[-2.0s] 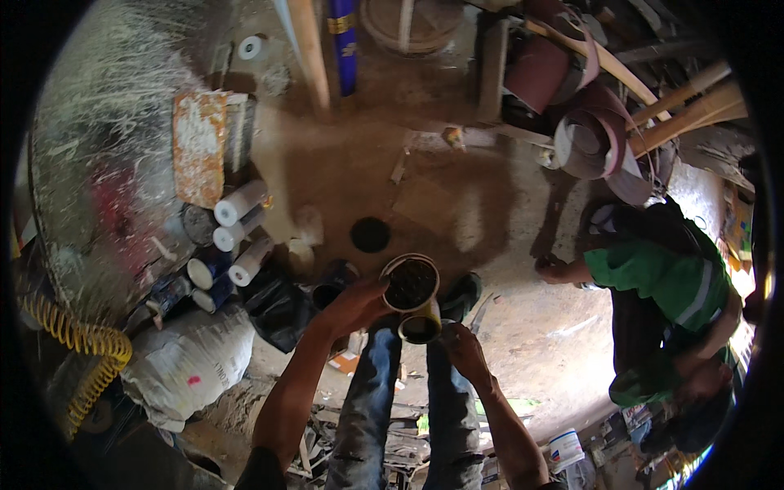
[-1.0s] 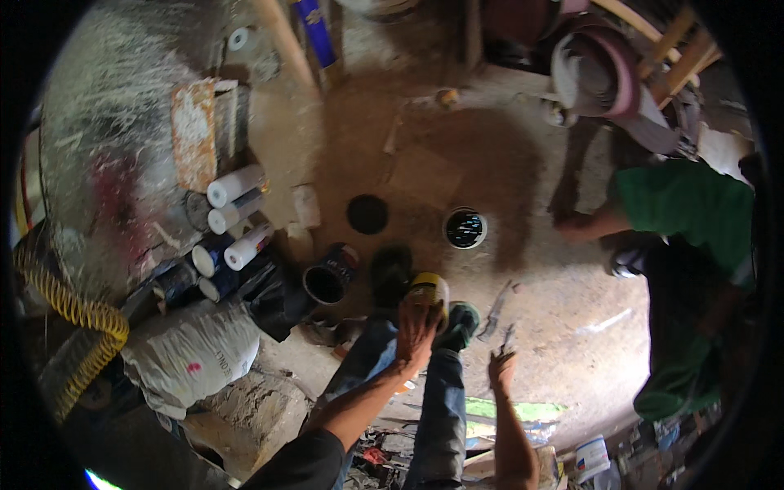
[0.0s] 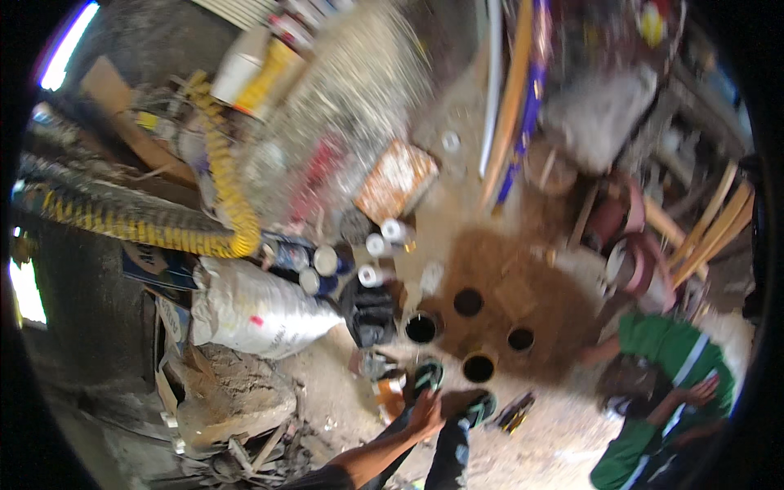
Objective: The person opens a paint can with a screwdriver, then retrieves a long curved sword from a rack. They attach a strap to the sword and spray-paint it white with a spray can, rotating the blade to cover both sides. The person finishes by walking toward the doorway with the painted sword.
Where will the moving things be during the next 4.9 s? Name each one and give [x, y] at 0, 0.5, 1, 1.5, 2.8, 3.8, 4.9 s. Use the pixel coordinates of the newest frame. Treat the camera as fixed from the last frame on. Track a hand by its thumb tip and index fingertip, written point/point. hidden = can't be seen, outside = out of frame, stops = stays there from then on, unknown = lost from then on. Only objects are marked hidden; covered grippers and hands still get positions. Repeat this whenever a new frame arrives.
left hand: [443, 415]/[440, 388] [377, 425]/[374, 403] [364, 399]/[367, 382] [324, 382]/[326, 375] [346, 440]/[352, 435] [265, 426]/[266, 420] [91, 200]/[72, 206]
right hand: [497, 456]/[507, 448] [522, 383]/[535, 363] [465, 447]/[483, 436] [469, 390]/[472, 394] [475, 412]/[467, 415] [412, 384]/[415, 395] [387, 198]/[392, 206]

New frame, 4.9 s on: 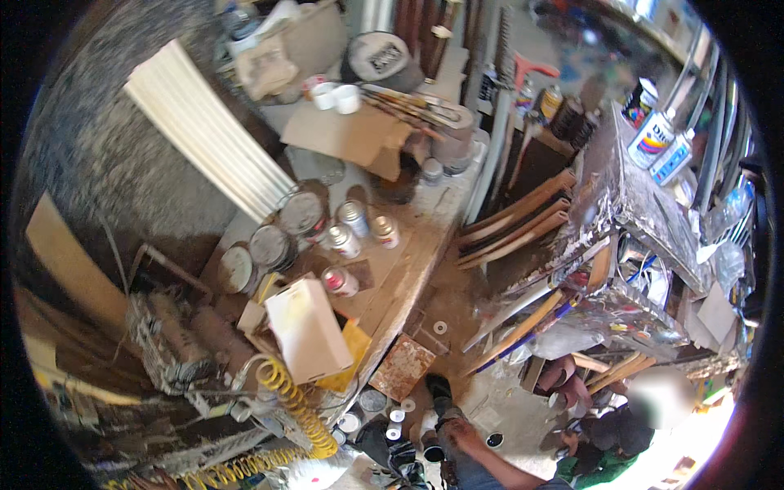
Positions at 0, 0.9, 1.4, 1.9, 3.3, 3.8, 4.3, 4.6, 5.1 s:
paint-stained wooden stick: [410, 113] [410, 113] [410, 113] hidden [510, 128] outside outside outside outside
left hand: [156, 465]/[130, 471] [161, 392]/[128, 392] [169, 356]/[134, 356] [164, 330]/[130, 328] [156, 367]/[123, 363] [136, 409]/[133, 416] [125, 402]/[124, 396] [118, 420]/[122, 411] outside
right hand: [449, 429]/[446, 427] [489, 439]/[488, 445] [465, 146]/[459, 142] [448, 408]/[449, 404] [529, 141]/[524, 156] outside outside outside outside

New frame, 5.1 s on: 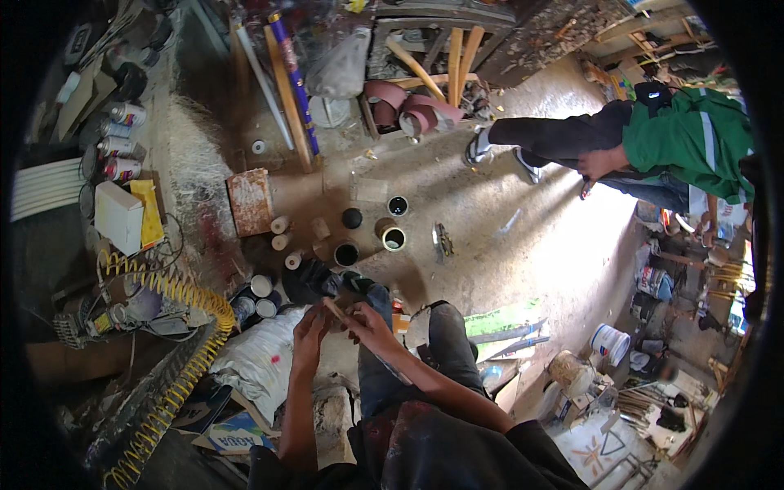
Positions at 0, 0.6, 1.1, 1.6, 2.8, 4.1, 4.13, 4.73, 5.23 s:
paint-stained wooden stick: [364, 337] [386, 355] [389, 312] [432, 338] [532, 366] [515, 391] [514, 395] [539, 378] [564, 360]
long black sword scabbard: hidden hidden hidden hidden [663, 402] [668, 330] [666, 326] [664, 340] hidden
left hand: [316, 318]/[319, 305] [326, 375]/[319, 366] [328, 323]/[327, 320] [373, 337]/[369, 329] [485, 353]/[488, 344] [611, 310]/[623, 285] [614, 307]/[628, 282] [643, 316]/[636, 312] [698, 314]/[691, 290]
right hand: [346, 320]/[347, 314] [468, 279]/[463, 274] [515, 340]/[513, 340] [452, 374]/[447, 366] [551, 380]/[549, 370] [517, 393]/[517, 391] [517, 396]/[518, 395] [503, 407]/[499, 405] [560, 373]/[560, 369]

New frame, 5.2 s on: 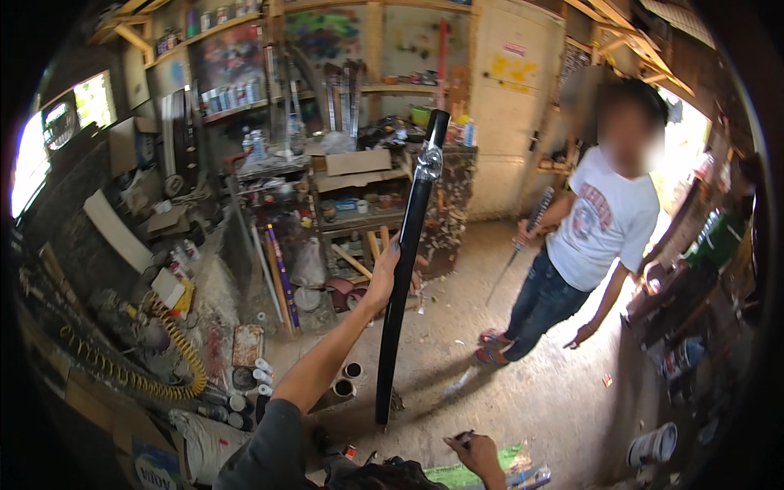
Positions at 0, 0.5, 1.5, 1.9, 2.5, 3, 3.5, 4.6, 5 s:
paint-stained wooden stick: [462, 437] [397, 423] hidden hidden hidden [420, 432] stops
long black sword scabbard: [402, 272] [318, 235] [391, 400] [410, 396] [423, 403] [384, 356] [370, 384] [357, 385] [350, 396]
black strap: [428, 164] [346, 192] [394, 350] [416, 411] [427, 407] [420, 291] [393, 371] [387, 364] [386, 368]
clear plastic wrap: [429, 163] [346, 191] [393, 402] [416, 410] [429, 405] [422, 290] [395, 371] [391, 364] [390, 367]
left hand: [397, 244]/[413, 247] [338, 262]/[352, 269] [381, 410]/[392, 388] [401, 407]/[413, 385] [414, 405]/[427, 383] [393, 319]/[400, 305] [369, 398]/[370, 373] [356, 388]/[359, 379] [356, 392]/[366, 378]
right hand: [448, 444]/[456, 445] [380, 416]/[376, 410] [413, 463]/[411, 465] [425, 470]/[424, 471] [419, 476]/[416, 476] [425, 369]/[429, 371] [410, 366]/[407, 378] [390, 392]/[394, 383] [402, 379]/[396, 367]

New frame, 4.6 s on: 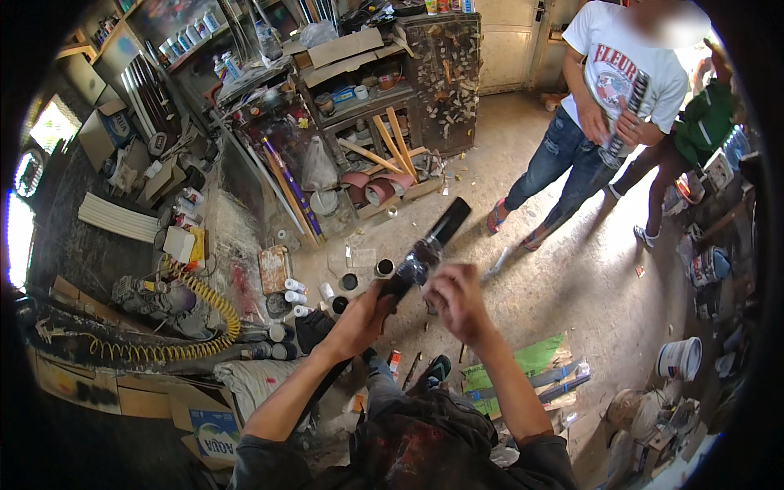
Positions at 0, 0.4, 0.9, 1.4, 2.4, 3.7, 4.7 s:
long black sword scabbard: [383, 300] [377, 316] [379, 319] [372, 314] [381, 334] [384, 329] [338, 361]
black strap: [419, 261] [418, 267] [409, 269] [403, 268] [420, 300] [437, 297] [427, 347]
clear plastic wrap: [423, 260] [422, 266] [422, 269] [418, 266] [425, 296] hidden hidden
left hand: [386, 297]/[388, 285] [387, 304]/[396, 282] [374, 298]/[393, 318] [370, 311]/[390, 321] [388, 347]/[397, 339] [418, 334]/[409, 308] [392, 378]/[379, 352]
right hand: [427, 296]/[430, 285] [440, 278]/[431, 266] [449, 267]/[450, 259] [433, 268]/[425, 276] [458, 245]/[449, 272] [568, 279]/[559, 281] [455, 343]/[460, 335]

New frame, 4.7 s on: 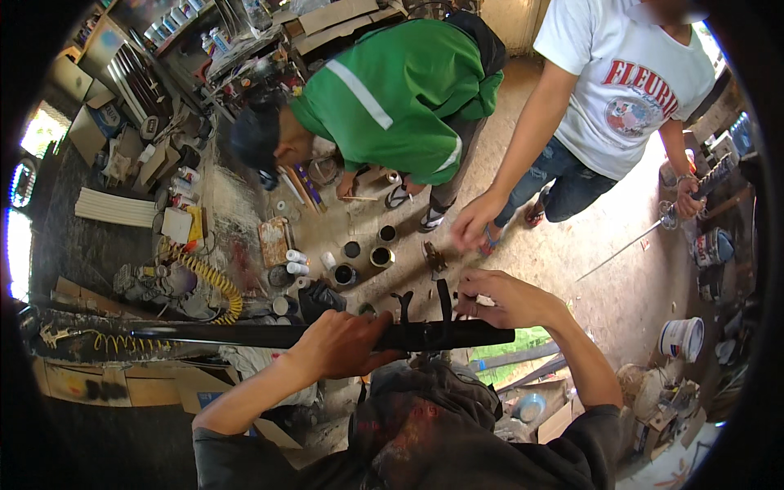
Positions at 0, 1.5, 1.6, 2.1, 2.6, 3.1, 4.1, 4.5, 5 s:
long black sword scabbard: [337, 336] [383, 339] [415, 341] [523, 330] [500, 279] [425, 357] [440, 310] [430, 307] [368, 318]
black strap: [431, 318] [464, 335] [434, 367] [571, 320] [549, 297] [555, 353] [563, 295] [520, 268] [557, 265]
left hand: [395, 353]/[381, 324] [456, 334]/[452, 331] [475, 341]/[472, 337] [538, 350]/[529, 343] [510, 296]/[495, 266] [431, 364]/[454, 343] [451, 307]/[447, 305] [435, 296]/[443, 298] [368, 300]/[378, 314]
right hand: [461, 314]/[466, 306] [229, 484]/[218, 480] [188, 465]/[174, 448] [621, 354]/[609, 307] [548, 317]/[542, 311] [552, 311]/[552, 306] [504, 307]/[499, 286] [580, 253]/[571, 262] [713, 260]/[710, 255]

